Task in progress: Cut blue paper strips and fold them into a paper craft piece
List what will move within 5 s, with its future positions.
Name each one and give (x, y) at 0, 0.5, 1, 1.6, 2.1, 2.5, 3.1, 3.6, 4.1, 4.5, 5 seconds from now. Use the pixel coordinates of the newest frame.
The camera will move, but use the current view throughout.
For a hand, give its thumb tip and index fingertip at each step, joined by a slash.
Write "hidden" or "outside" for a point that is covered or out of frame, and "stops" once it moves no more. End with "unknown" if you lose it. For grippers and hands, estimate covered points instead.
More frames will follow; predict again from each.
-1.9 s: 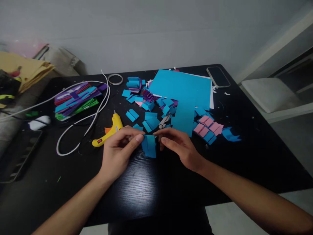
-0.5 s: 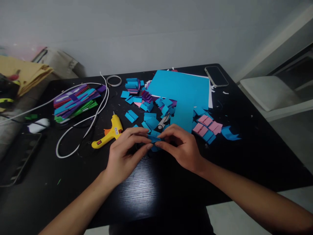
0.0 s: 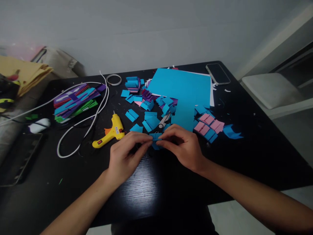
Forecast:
folded blue paper strip: (156, 140) (156, 142) (159, 155) (160, 152) (164, 152) (163, 150) (161, 150) (158, 151) (156, 156) (156, 149) (155, 147)
left hand: (150, 143)/(153, 140) (149, 145)/(156, 142) (153, 145)/(154, 144) (151, 146)/(155, 142) (154, 150)/(156, 144) (152, 147)/(156, 142) (154, 145)/(153, 145) (152, 145)/(152, 147) (152, 144)/(149, 146) (151, 140)/(150, 146) (151, 142)/(150, 143)
right hand: (156, 143)/(159, 140) (156, 144)/(160, 142) (160, 146)/(159, 146) (159, 142)/(158, 141) (159, 140)/(157, 139) (159, 139)/(158, 138) (159, 142)/(158, 141) (157, 145)/(158, 146) (159, 152)/(154, 142) (157, 144)/(158, 142) (155, 144)/(158, 139)

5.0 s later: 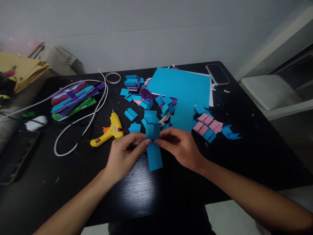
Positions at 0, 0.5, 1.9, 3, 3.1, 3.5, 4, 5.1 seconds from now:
folded blue paper strip: (154, 146) (154, 148) (154, 153) (154, 155) (154, 155) (156, 148) (153, 154) (150, 137)
left hand: (149, 141)/(149, 142) (151, 142)/(150, 144) (150, 146)/(144, 152) (150, 147)/(143, 153) (149, 147)/(142, 153) (143, 140)/(143, 144) (150, 145)/(141, 154) (142, 136)/(141, 141)
right hand: (153, 143)/(156, 139) (153, 144)/(156, 142) (152, 150)/(155, 147) (150, 150)/(154, 147) (151, 150)/(155, 147) (154, 140)/(160, 140) (150, 148)/(155, 145) (151, 147)/(151, 132)

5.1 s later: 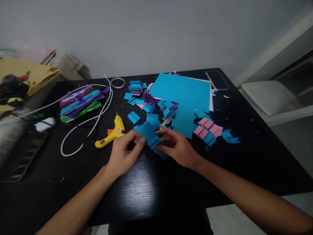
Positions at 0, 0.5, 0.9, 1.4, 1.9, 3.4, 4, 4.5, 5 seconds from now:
folded blue paper strip: (152, 139) (151, 140) (152, 142) (151, 138) (155, 139) (153, 145) (151, 144) (154, 144) (154, 147)
left hand: (145, 138)/(143, 143) (141, 129)/(139, 133) (145, 134)/(140, 134) (146, 133)/(140, 135) (152, 140)/(146, 138) (154, 144)/(152, 137) (153, 142)/(147, 128) (153, 143)/(149, 135) (151, 143)/(153, 141)
right hand: (153, 149)/(153, 135) (153, 154)/(153, 147) (153, 155)/(150, 147) (155, 147)/(151, 148) (155, 146)/(154, 143) (156, 144)/(156, 137) (155, 144)/(159, 137) (155, 145)/(161, 134) (159, 141)/(157, 142)

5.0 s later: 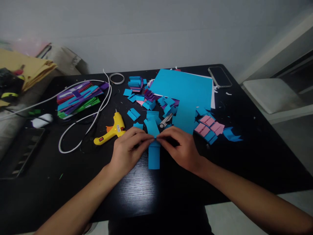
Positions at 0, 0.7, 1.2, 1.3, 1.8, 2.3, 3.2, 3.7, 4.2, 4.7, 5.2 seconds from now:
folded blue paper strip: (154, 145) (150, 149) (156, 152) (156, 153) (154, 143) (150, 138) (156, 143) (155, 154) stops
left hand: (151, 141)/(153, 138) (146, 142)/(149, 140) (150, 145)/(153, 145) (149, 145)/(151, 144) (148, 140)/(152, 138) (152, 140)/(149, 146) (152, 142)/(152, 139) (148, 141)/(152, 140) (152, 142)/(154, 140) (154, 143)/(153, 144) (151, 140)/(150, 142)
right hand: (159, 139)/(157, 139) (161, 139)/(161, 140) (158, 145)/(156, 146) (159, 144)/(157, 146) (161, 137)/(158, 137) (157, 141)/(156, 135) (155, 143)/(158, 137) (160, 137)/(157, 135) (155, 145)/(156, 140) (156, 142)/(157, 142) (156, 141)/(156, 142)

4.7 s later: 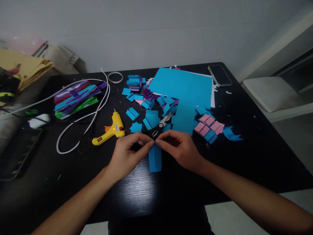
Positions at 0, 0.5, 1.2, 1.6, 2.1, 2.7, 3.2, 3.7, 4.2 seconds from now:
folded blue paper strip: (155, 157) (154, 156) (152, 153) (149, 155) (150, 157) (158, 159) (161, 158) stops
left hand: (153, 143)/(152, 144) (150, 140)/(149, 142) (149, 139)/(152, 134) (150, 140)/(155, 137) (149, 142)/(152, 140) (149, 148)/(156, 142) stops
right hand: (155, 142)/(156, 142) (155, 141)/(156, 142) (156, 142)/(155, 132) (156, 145)/(153, 134) (156, 144)/(155, 140) (156, 144)/(155, 138) stops

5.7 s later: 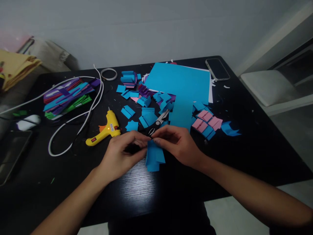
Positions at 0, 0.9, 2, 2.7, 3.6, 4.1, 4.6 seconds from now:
folded blue paper strip: (154, 155) (152, 162) (154, 165) (153, 159) (156, 154) (156, 158) (153, 166)
left hand: (148, 147)/(150, 141) (146, 153)/(151, 148) (149, 154)/(153, 149) (146, 151)/(149, 145) (146, 149)/(146, 143) (146, 145)/(143, 148) (148, 152)/(149, 150)
right hand: (152, 142)/(152, 138) (153, 149)/(151, 141) (153, 154)/(150, 144) (156, 142)/(152, 140) (154, 153)/(161, 145) (156, 151)/(155, 148) (153, 154)/(151, 154)

